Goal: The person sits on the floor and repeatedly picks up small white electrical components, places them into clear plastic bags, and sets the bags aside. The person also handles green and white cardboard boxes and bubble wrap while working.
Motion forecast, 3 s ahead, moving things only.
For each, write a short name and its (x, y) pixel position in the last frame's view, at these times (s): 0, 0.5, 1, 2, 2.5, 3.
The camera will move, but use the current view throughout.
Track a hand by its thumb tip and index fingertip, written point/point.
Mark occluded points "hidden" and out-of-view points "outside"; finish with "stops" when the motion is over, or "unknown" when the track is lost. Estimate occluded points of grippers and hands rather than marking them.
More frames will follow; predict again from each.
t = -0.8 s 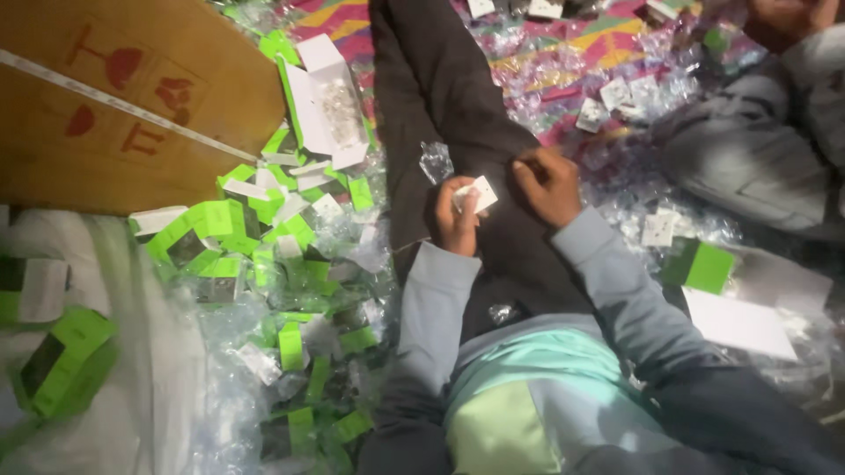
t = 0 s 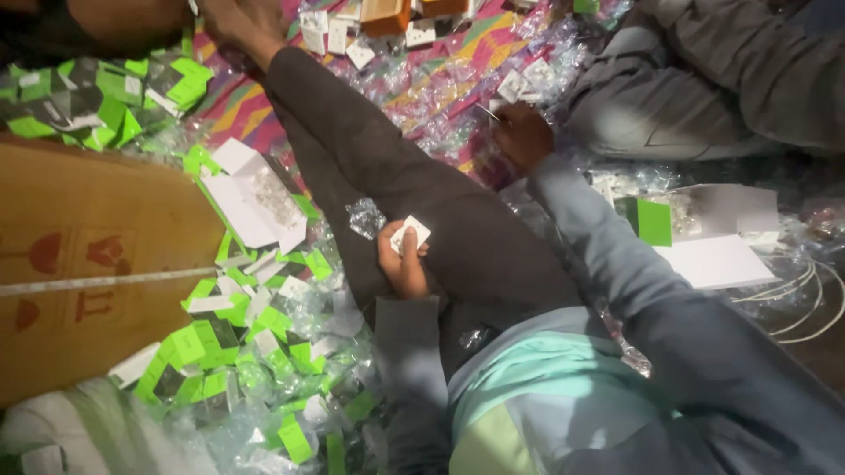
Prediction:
white square electrical socket: (411, 236) (414, 236) (416, 235) (416, 234) (410, 241) (437, 257)
small orange-handled screwdriver: (494, 116) (500, 134) (501, 165) hidden hidden (478, 177)
right hand: (486, 124)/(490, 114) (484, 147)/(498, 111) (486, 175)/(498, 142) (542, 104)/(527, 112) (427, 240)/(420, 229) (484, 146)/(452, 145)

